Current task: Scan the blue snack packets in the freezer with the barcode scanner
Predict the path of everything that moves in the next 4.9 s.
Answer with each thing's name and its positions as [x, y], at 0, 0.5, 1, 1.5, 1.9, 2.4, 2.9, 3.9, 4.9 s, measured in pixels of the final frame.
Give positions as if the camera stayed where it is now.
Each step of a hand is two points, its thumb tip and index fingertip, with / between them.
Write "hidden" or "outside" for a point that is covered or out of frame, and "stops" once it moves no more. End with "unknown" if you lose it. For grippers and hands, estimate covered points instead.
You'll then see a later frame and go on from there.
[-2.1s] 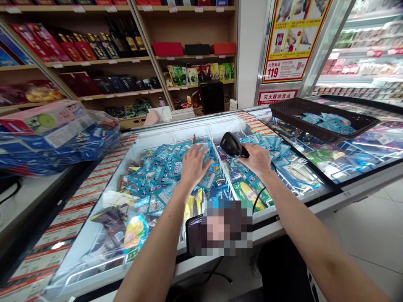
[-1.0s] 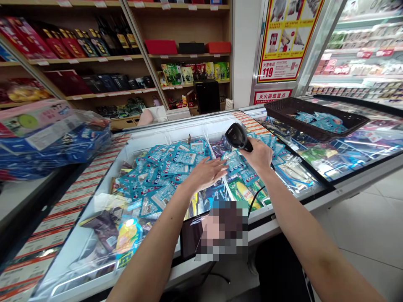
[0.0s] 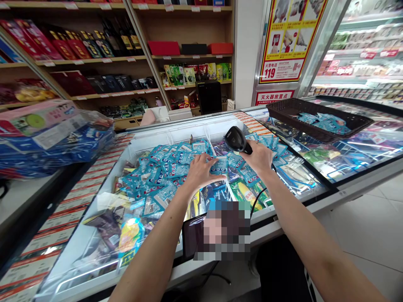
black barcode scanner: [237, 141] [237, 141] [235, 143] [226, 154] [226, 155] [231, 147] [236, 142] [237, 142] [233, 145]
blue snack packet: [219, 165] [210, 153] [199, 147] [199, 148] [199, 149] [196, 150] [200, 147] hidden hidden
blue snack packet: hidden hidden hidden hidden hidden hidden hidden [232, 160] [214, 159]
left hand: [224, 176]/[219, 160] [208, 157]/[206, 161] [194, 151]/[194, 148] [195, 153]/[189, 146] [195, 153]/[190, 148] [193, 153]/[187, 146] [217, 168]/[221, 157] [229, 175]/[234, 165] [215, 164]/[208, 154]
right hand: [242, 150]/[245, 142] [242, 150]/[246, 142] [239, 152]/[242, 144] [233, 161]/[232, 151] [233, 162]/[232, 152] [237, 156]/[238, 147] [240, 151]/[244, 142] [241, 151]/[245, 142] [238, 154]/[241, 145]

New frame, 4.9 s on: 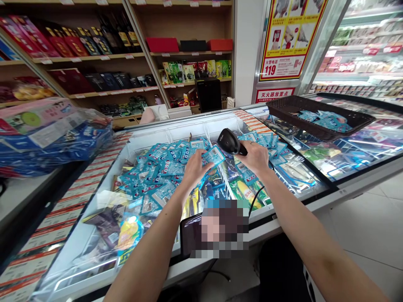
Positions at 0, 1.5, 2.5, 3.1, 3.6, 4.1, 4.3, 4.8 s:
black barcode scanner: [231, 143] [226, 152] [225, 153] [224, 153] [234, 143] [255, 138] [265, 137] [265, 138]
blue snack packet: [213, 157] [203, 151] [202, 150] [201, 150] [196, 151] hidden hidden hidden
left hand: [213, 163]/[207, 153] [202, 155]/[197, 148] [201, 156]/[198, 148] [201, 155]/[197, 148] [197, 156]/[193, 144] [204, 159]/[204, 152] [204, 159]/[207, 150] [248, 168]/[236, 156]
right hand: [237, 153]/[239, 143] [232, 160]/[232, 150] [232, 160]/[232, 151] [232, 160]/[231, 151] [240, 153]/[242, 144] [258, 148]/[263, 141] [268, 148]/[274, 141] [267, 147]/[272, 140]

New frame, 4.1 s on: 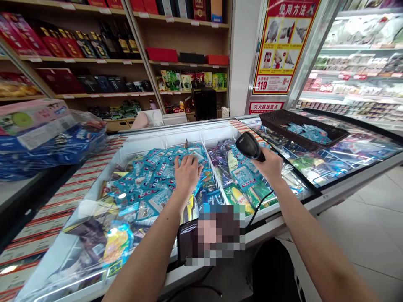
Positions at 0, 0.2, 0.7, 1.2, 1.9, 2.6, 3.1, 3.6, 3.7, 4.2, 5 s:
black barcode scanner: [250, 148] [259, 147] [259, 147] [252, 151] [233, 167] [230, 169] [230, 170] [231, 169] [233, 166] [238, 161] [243, 158]
blue snack packet: [243, 176] [243, 176] [245, 174] [217, 158] [208, 162] [208, 162] [208, 162] [209, 161] [208, 160] [197, 157] hidden
left hand: [203, 166]/[203, 159] [203, 165]/[206, 157] [244, 175]/[233, 164] [220, 164]/[213, 149] [208, 166]/[201, 156] [208, 166]/[202, 155] [208, 166]/[203, 156] [209, 166]/[203, 156] [208, 166]/[201, 156] [195, 163]/[192, 152] [195, 178]/[200, 171]
right hand: [253, 157]/[257, 150] [262, 157]/[267, 151] [261, 156]/[265, 150] [256, 161]/[259, 153] [242, 174]/[240, 166] [241, 173]/[238, 167] [240, 175]/[237, 167] [241, 174]/[238, 167] [242, 172]/[240, 165] [244, 169]/[245, 162] [248, 166]/[251, 159]

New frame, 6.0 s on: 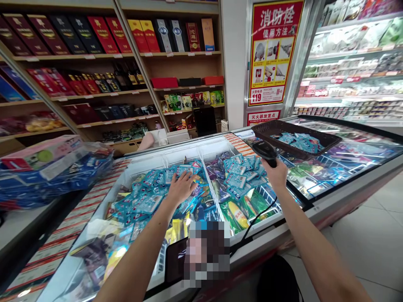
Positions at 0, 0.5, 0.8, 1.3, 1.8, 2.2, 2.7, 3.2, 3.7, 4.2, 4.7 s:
black barcode scanner: [266, 154] [269, 149] [267, 150] [270, 151] [240, 159] [221, 161] [215, 168] [210, 175] [204, 186] stops
pile of blue snack packets: [244, 172] [248, 164] [245, 166] [228, 178] [216, 184] [203, 196] stops
blue snack packet: hidden hidden hidden hidden hidden [203, 195] [198, 196] [188, 191] [183, 185] stops
left hand: [197, 183]/[197, 175] [264, 175]/[260, 159] [265, 175]/[261, 162] [248, 187]/[247, 175] [233, 183]/[231, 167] [200, 199]/[194, 189] [199, 201]/[191, 189] [185, 190]/[183, 187] [180, 185]/[177, 183] [181, 185]/[179, 181] [181, 185]/[180, 180]
right hand: [263, 160]/[267, 162] [269, 157]/[268, 159] [266, 157]/[266, 160] [269, 157]/[268, 161] [239, 166]/[244, 165] [222, 170]/[227, 169] [217, 177]/[222, 173] [215, 184]/[217, 176] [211, 193]/[212, 186] [211, 192]/[210, 182] [210, 193]/[210, 183]

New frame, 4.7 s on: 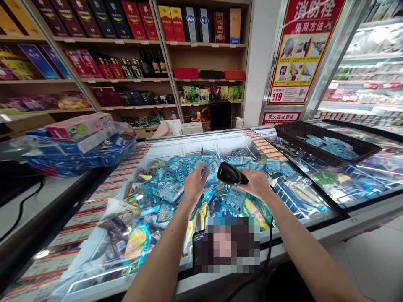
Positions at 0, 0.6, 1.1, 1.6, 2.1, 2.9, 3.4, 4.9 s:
black barcode scanner: [231, 174] [242, 162] [240, 164] [241, 163] [240, 163] [237, 165] [230, 167] [229, 173]
blue snack packet: hidden hidden hidden hidden hidden [215, 172] [208, 168] [209, 166]
left hand: [209, 172]/[207, 167] [204, 170]/[203, 160] [217, 171]/[219, 167] [207, 171]/[209, 165] [209, 168]/[208, 168] [214, 169]/[209, 163] [204, 171]/[202, 166] [205, 171]/[201, 166]
right hand: [238, 184]/[238, 174] [247, 173]/[250, 165] [246, 174]/[248, 165] [246, 173]/[248, 165] [246, 172]/[248, 165] [244, 175]/[245, 167] [239, 174]/[237, 166] [236, 180]/[237, 172]

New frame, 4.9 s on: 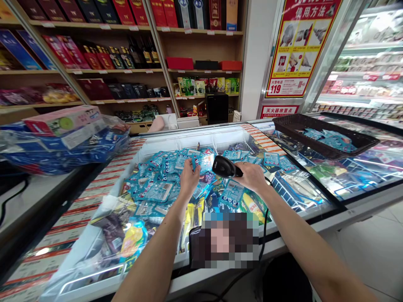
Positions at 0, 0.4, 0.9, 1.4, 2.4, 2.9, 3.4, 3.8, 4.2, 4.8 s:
black barcode scanner: [226, 168] [230, 162] [235, 160] [236, 158] [236, 159] [233, 162] [232, 165] stops
blue snack packet: hidden hidden hidden hidden [217, 170] [212, 165] [210, 163] stops
left hand: [201, 166]/[197, 161] [199, 164]/[195, 158] [189, 166]/[181, 156] [208, 171]/[207, 166] [221, 177]/[215, 161] [211, 170]/[207, 155] [208, 167]/[206, 156] stops
right hand: [233, 175]/[234, 167] [238, 171]/[238, 163] [242, 168]/[244, 161] [242, 168]/[245, 160] [243, 168]/[244, 162] [240, 171]/[241, 163] [238, 172]/[238, 164] stops

